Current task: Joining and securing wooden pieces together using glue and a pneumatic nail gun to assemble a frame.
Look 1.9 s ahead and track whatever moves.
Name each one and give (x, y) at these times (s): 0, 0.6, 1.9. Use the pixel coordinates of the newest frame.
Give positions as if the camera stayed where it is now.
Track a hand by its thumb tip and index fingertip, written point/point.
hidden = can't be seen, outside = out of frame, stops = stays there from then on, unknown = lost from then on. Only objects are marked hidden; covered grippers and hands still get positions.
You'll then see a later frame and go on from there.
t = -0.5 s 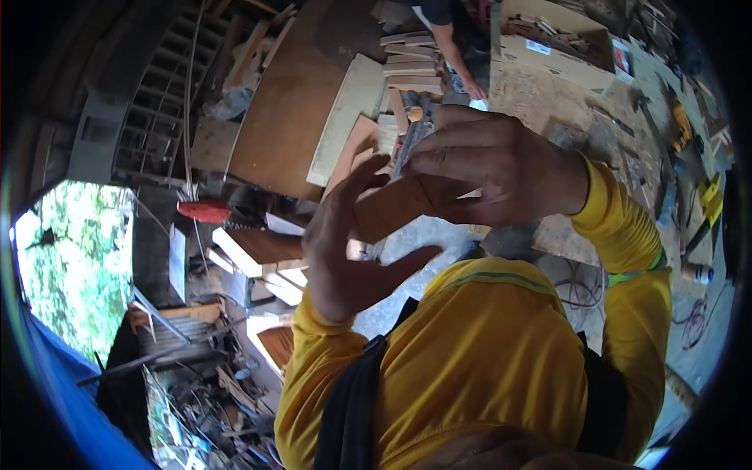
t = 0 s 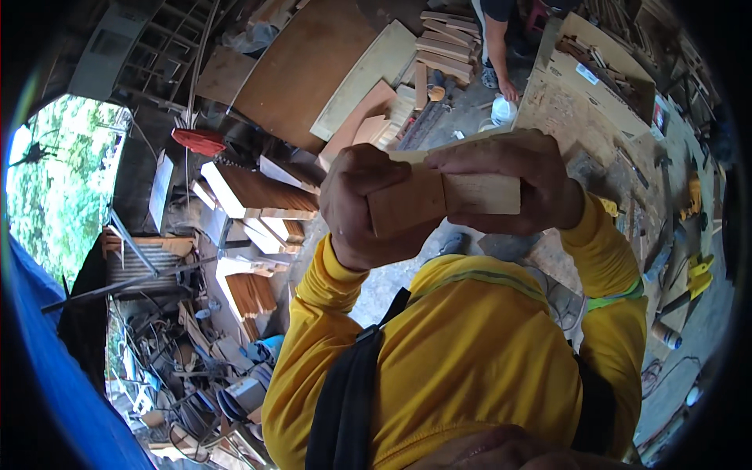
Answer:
pair of wooden pieces: (444, 194) (482, 93) (593, 269)
left hand: (442, 201)/(397, 167) (472, 134)/(403, 17) (531, 304)/(611, 221)
right hand: (463, 220)/(448, 166) (493, 135)/(504, 57) (616, 293)/(645, 241)

